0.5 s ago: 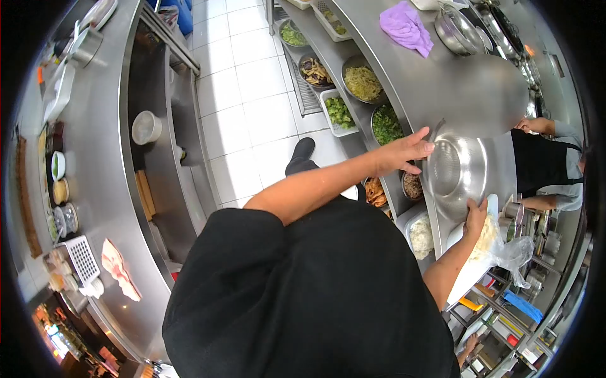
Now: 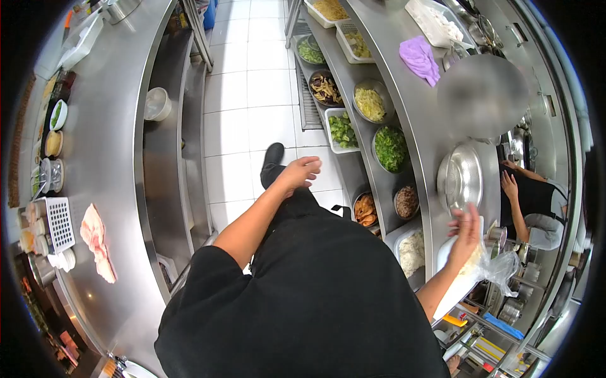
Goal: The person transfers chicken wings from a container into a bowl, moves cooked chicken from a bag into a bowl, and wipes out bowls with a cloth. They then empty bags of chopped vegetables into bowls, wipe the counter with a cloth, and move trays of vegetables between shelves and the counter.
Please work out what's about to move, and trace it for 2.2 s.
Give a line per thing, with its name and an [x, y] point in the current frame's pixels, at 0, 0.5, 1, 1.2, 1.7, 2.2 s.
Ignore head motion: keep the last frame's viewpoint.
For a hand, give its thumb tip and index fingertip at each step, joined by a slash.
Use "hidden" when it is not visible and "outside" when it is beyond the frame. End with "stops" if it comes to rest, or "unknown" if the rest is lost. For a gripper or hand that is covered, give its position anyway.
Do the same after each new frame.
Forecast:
large empty steel bowl: [461, 180] [461, 180] [461, 180] [461, 180] [461, 180] [452, 196]
white perforated tray of chopped cabbage: [357, 43] [357, 43] [350, 42] [349, 42] [336, 51] [309, 52]
left hand: [321, 163]/[320, 161] [292, 95]/[291, 99] [326, 14]/[308, 10] [321, 9]/[305, 10] [337, 40]/[336, 52] [294, 61]/[297, 62]
right hand: [463, 214]/[468, 204] [340, 60]/[347, 49] [339, 60]/[341, 53] [337, 62]/[338, 55] [323, 63]/[324, 63] [466, 214]/[471, 228]

